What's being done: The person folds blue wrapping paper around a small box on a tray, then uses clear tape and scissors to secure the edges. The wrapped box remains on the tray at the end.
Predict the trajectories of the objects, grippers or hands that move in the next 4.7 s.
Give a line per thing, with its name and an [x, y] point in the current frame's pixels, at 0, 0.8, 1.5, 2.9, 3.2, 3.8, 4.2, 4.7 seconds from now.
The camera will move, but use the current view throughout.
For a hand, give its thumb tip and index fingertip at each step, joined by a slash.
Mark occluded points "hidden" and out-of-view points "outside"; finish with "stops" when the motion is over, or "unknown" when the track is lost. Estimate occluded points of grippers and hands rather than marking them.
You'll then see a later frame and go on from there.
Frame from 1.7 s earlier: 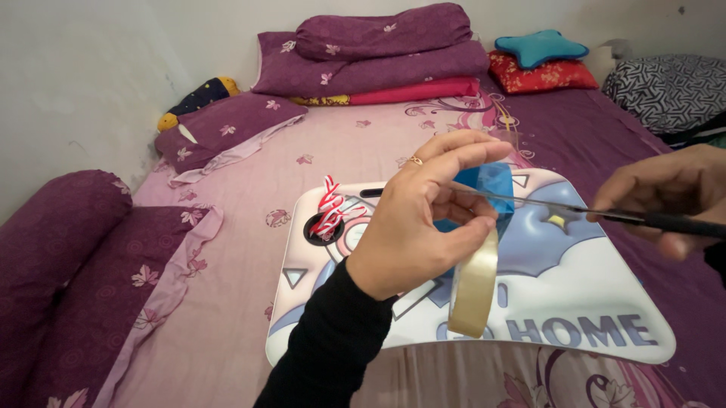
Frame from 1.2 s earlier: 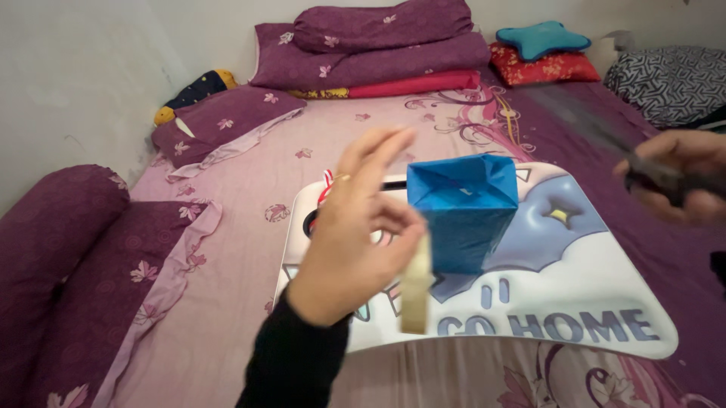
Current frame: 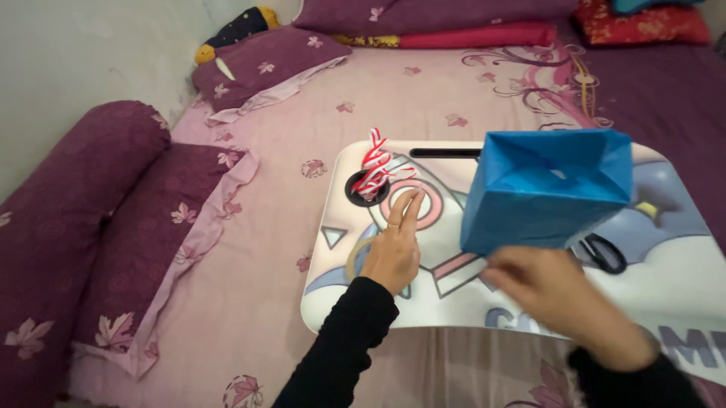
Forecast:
box wrapped in blue paper: [544, 190] [544, 190] [544, 190] [563, 203] [559, 202] [566, 199] [562, 198] [558, 196]
roll of clear tape: [365, 258] [339, 274] stops
short piece of clear tape: hidden [391, 210] [415, 222] hidden hidden hidden hidden hidden
left hand: [409, 242]/[418, 196] [379, 256]/[392, 214] [384, 259]/[398, 209] [558, 174]/[579, 153] [562, 167]/[588, 141] [551, 198]/[578, 177] [556, 202]/[576, 186] [558, 204]/[563, 179]
right hand: [492, 276]/[495, 269] [399, 207]/[394, 204] [433, 225]/[428, 218] [608, 183]/[659, 124] [592, 172]/[652, 115] [599, 195]/[660, 128] [587, 203]/[632, 137] [585, 199]/[631, 139]

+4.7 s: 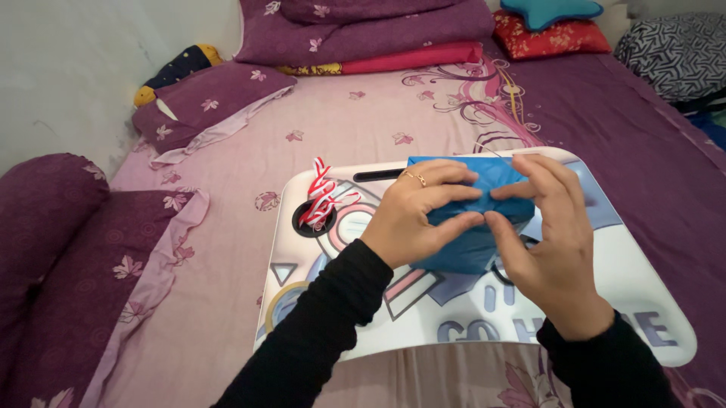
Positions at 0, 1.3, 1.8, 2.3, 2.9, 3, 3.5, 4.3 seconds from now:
short piece of clear tape: hidden hidden hidden [520, 185] [505, 192] [501, 197] [504, 205] [507, 200]
left hand: [475, 221]/[476, 198] [475, 211]/[475, 202] [472, 222]/[480, 208] [477, 218]/[485, 204] [474, 221]/[486, 208] [475, 220]/[487, 207] [485, 217]/[493, 206] [466, 225]/[504, 205]
right hand: [496, 215]/[519, 160] [495, 209]/[493, 161] [498, 218]/[505, 165] [538, 171]/[533, 177] [510, 185]/[522, 191] [512, 186]/[525, 190] [509, 195]/[528, 191] [504, 203]/[523, 179]

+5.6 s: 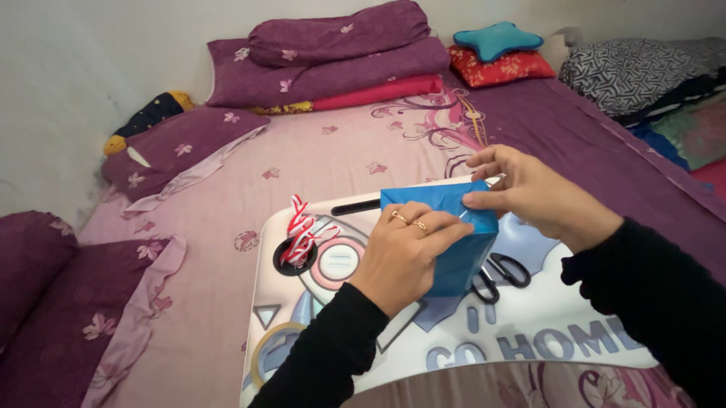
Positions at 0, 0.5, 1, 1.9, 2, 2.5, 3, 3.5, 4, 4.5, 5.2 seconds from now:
box wrapped in blue paper: [449, 236] [455, 234] [426, 236] stops
roll of clear tape: [279, 354] [279, 354] [282, 352] [288, 349] [288, 347] [270, 344] [284, 338] [332, 342] [420, 385] [451, 361] [449, 354]
left hand: [432, 249]/[466, 229] [445, 242]/[457, 214] [348, 250]/[335, 216] [314, 366]/[255, 303] [312, 363]/[263, 306] [301, 363]/[275, 311] [317, 346]/[272, 292] [362, 330]/[332, 294] [429, 310]/[421, 294] [454, 311]/[437, 267] [465, 298]/[425, 241]
right hand: [468, 204]/[468, 170] [457, 196]/[462, 158] [406, 236]/[403, 226] [309, 321]/[302, 307] [305, 318]/[295, 305] [297, 310]/[281, 293] [297, 288]/[281, 272] [351, 256]/[354, 244] [434, 236]/[468, 201] [451, 242]/[451, 188] [447, 235]/[432, 214]

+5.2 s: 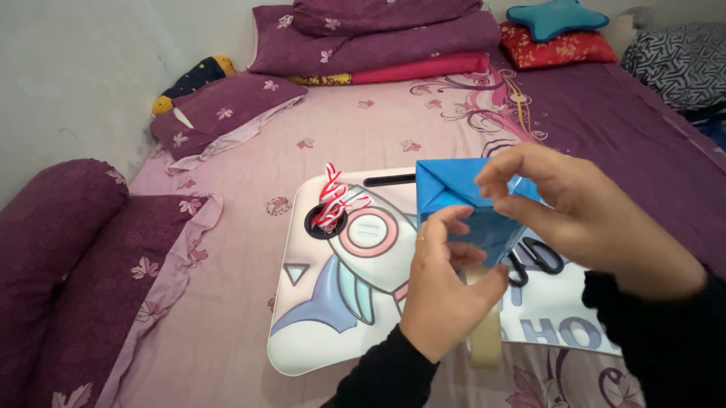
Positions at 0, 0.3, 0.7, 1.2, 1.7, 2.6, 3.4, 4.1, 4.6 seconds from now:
roll of clear tape: [484, 323] [470, 315] [462, 321] [484, 315] [498, 310] [440, 274] [440, 255] stops
left hand: [506, 272]/[468, 213] [487, 263]/[448, 207] [481, 273]/[447, 217] [505, 296]/[491, 256] [510, 271]/[489, 251] [449, 250]/[441, 224] [423, 197]/[447, 215] [420, 190]/[450, 220] [423, 197]/[453, 217]
right hand: [495, 206]/[482, 184] [488, 203]/[478, 191] [484, 213]/[469, 193] [487, 173]/[490, 134] [492, 147]/[485, 130] [466, 127]/[469, 96] [463, 130]/[465, 98] [463, 139]/[466, 103] [467, 140]/[467, 111]

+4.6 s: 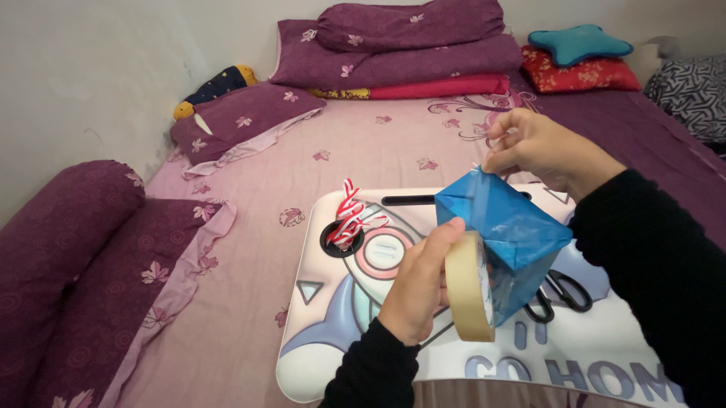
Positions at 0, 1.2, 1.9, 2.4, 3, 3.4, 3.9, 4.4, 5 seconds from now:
roll of clear tape: [470, 287] [468, 294] [463, 291] [468, 295] [466, 297] [465, 295] [465, 293] [452, 291] [455, 292]
black-handled scissors: [552, 292] [552, 292] [552, 292] [552, 292] [552, 292] [552, 292] [547, 300] [660, 239] [611, 290]
left hand: [450, 224]/[478, 246] [457, 233]/[475, 251] [455, 229]/[473, 247] [454, 235]/[473, 248] [454, 239]/[471, 250] [454, 239]/[473, 250] [459, 235]/[474, 245] [446, 229]/[469, 246] [450, 229]/[478, 249]
right hand: [491, 165]/[492, 137] [472, 169]/[467, 182] [508, 190]/[479, 166] [498, 229]/[474, 198] [502, 228]/[480, 192] [498, 237]/[466, 214] [541, 307]/[551, 278] [665, 290]/[627, 299] [663, 290]/[622, 343]

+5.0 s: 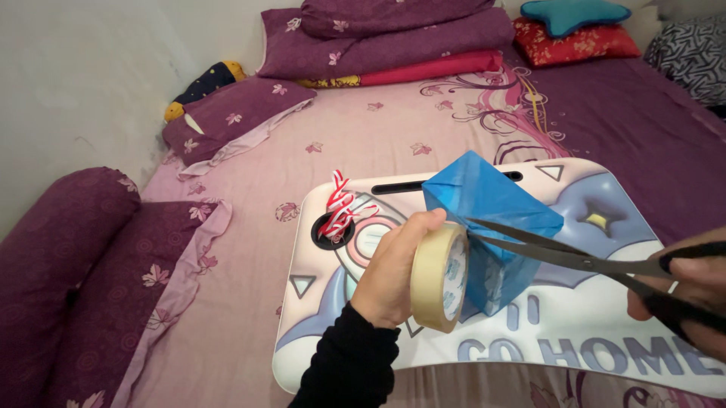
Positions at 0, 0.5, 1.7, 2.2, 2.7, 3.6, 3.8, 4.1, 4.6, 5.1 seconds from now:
box wrapped in blue paper: [493, 227] [469, 215] [470, 231] [470, 231] [461, 233] [469, 236] [468, 239] [474, 234] [483, 221] [483, 221]
roll of clear tape: [440, 277] [429, 275] [402, 265] [403, 269] [390, 275] [425, 323] [429, 325] [432, 325] [436, 350] [443, 356]
black-handled scissors: [601, 265] [585, 239] [507, 251] [506, 254] [511, 238] [430, 158] [427, 161] [449, 163] [484, 215] [525, 274]
left hand: [432, 213]/[461, 232] [419, 219]/[441, 231] [399, 204]/[424, 219] [399, 212]/[422, 218] [381, 216]/[420, 212] [444, 274]/[445, 273] [453, 281]/[455, 278] [456, 275]/[460, 276] [462, 300]/[460, 294] [469, 305]/[463, 299]
right hand: [654, 261]/[614, 317] [629, 228]/[619, 270] [536, 254]/[535, 280] [533, 257]/[527, 282] [541, 243]/[533, 267] [434, 204]/[466, 148] [437, 201]/[464, 153] [456, 188]/[476, 153] [512, 258]/[507, 235] [527, 163]/[520, 141]

